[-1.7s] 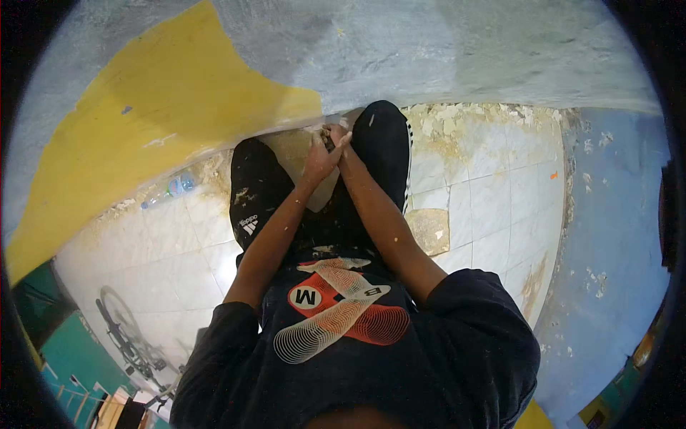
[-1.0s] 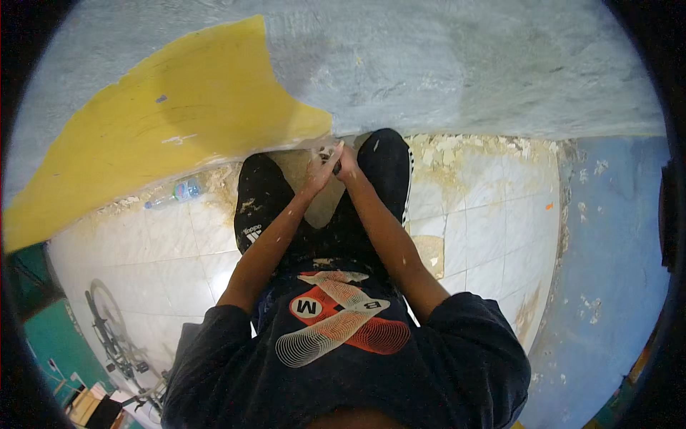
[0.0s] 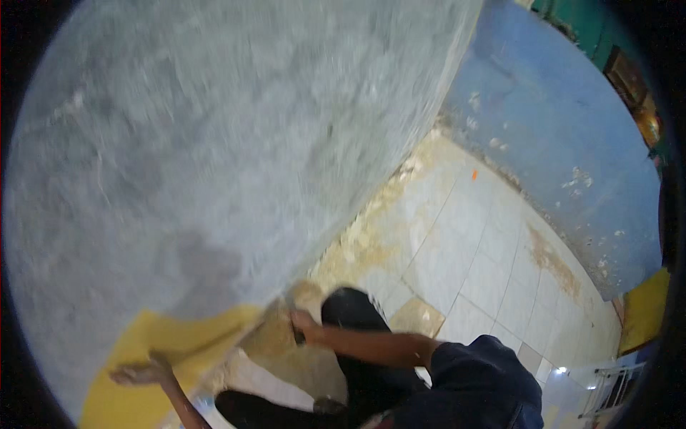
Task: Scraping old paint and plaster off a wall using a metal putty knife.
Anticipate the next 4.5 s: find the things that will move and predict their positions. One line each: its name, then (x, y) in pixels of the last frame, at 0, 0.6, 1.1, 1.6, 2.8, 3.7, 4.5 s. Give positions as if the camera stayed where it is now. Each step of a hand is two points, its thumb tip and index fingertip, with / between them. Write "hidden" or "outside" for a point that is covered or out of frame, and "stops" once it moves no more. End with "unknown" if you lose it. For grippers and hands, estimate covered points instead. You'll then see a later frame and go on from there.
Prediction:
metal putty knife with black handle: (295, 321) (425, 360) (543, 366) (585, 347) outside hidden hidden
left hand: (150, 350)/(120, 368) outside unknown
right hand: (285, 311)/(287, 320) (353, 426)/(349, 428) (535, 371)/(529, 380) (581, 363)/(573, 359) outside unknown

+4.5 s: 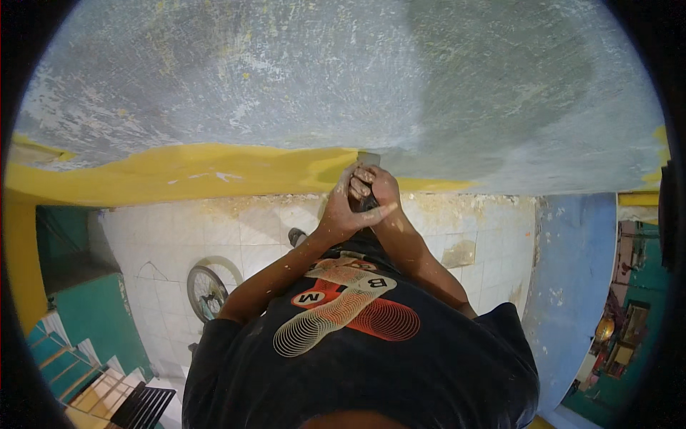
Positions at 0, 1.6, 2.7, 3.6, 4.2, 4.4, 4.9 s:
left hand: (388, 213)/(367, 166) (382, 236)/(362, 176) (393, 230)/(367, 172) (390, 225)/(366, 166) stops

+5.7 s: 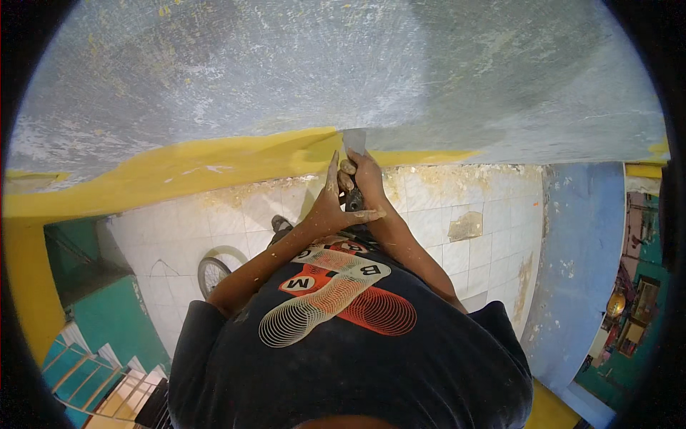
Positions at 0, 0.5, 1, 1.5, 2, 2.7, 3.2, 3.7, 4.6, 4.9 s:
left hand: (375, 217)/(337, 156) (372, 203)/(341, 146) (373, 199)/(338, 146) (374, 190)/(344, 164) (373, 189)/(350, 155) (371, 196)/(354, 163) (378, 205)/(358, 169) (371, 204)/(353, 170) stops

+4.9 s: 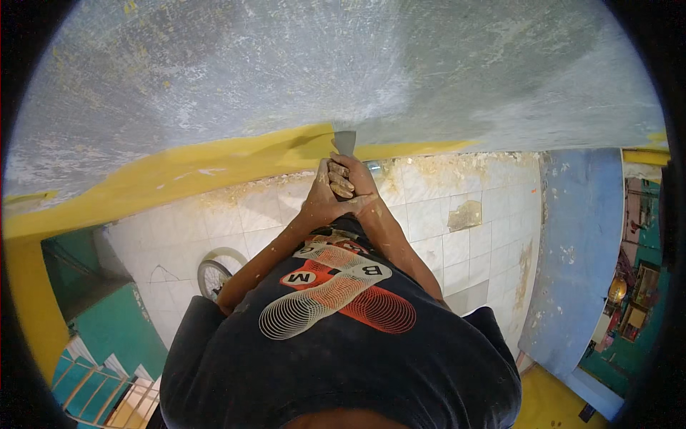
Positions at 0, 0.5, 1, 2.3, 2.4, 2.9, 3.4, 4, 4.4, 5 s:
left hand: (369, 204)/(346, 168) (365, 206)/(343, 165) (363, 201)/(344, 163) (358, 195)/(342, 164) (359, 195)/(343, 165) (360, 193)/(341, 157) (360, 185)/(343, 159) (370, 207)/(347, 170) (366, 199)/(345, 166) (364, 202)/(346, 165)

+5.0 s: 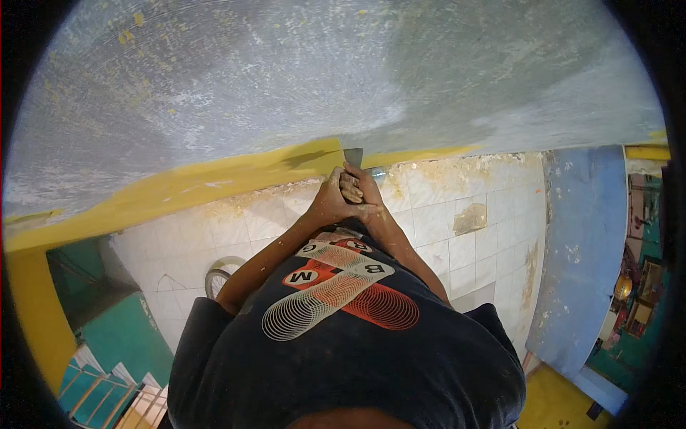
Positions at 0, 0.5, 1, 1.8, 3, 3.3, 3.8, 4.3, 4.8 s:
metal putty knife with black handle: (354, 165) (357, 167) (360, 168) (360, 171) (397, 203) (367, 180) (367, 176) (358, 176) (349, 180)
left hand: (374, 217)/(355, 180) (375, 220)/(356, 184) (383, 227)/(363, 188) (382, 208)/(359, 177) (259, 268)/(258, 280) (270, 245)/(268, 252) (263, 246)/(263, 256) (267, 236)/(267, 244) (262, 231)/(262, 239)
right hand: (350, 163)/(357, 178) (352, 165)/(361, 184) (358, 169)/(360, 185) (355, 157)/(366, 178) (395, 196)/(395, 193) (363, 169)/(363, 169) (361, 165)/(356, 164) (353, 165)/(345, 161) (345, 167)/(344, 174)

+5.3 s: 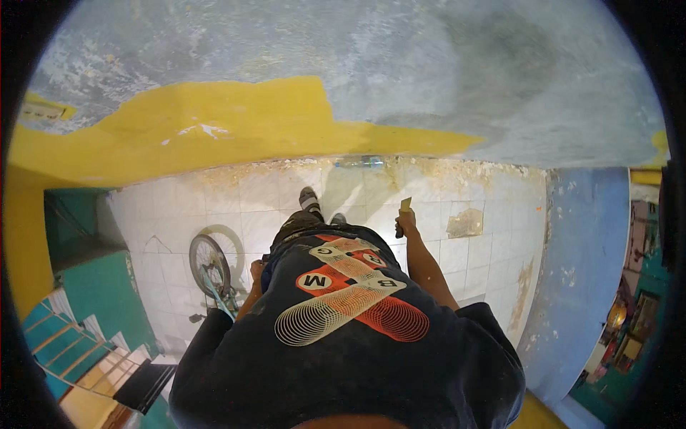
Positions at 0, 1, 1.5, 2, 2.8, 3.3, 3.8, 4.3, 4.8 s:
metal putty knife with black handle: (403, 217) (393, 196) (323, 111) (327, 97) (324, 105) stops
left hand: (267, 258)/(263, 261) (276, 188)/(272, 191) (325, 158)/(328, 109) (340, 141)/(329, 89) (330, 144)/(325, 99) (332, 141)/(325, 97) (333, 145)/(325, 100) (326, 141)/(317, 97) (332, 144)/(322, 101)
right hand: (399, 211)/(401, 212) (388, 188)/(390, 187) (325, 97)/(321, 101) (326, 92)/(322, 103) (323, 101)/(315, 103) (324, 96)/(317, 98) (316, 95)/(312, 97) (318, 100)/(314, 104) (319, 96)/(315, 102)

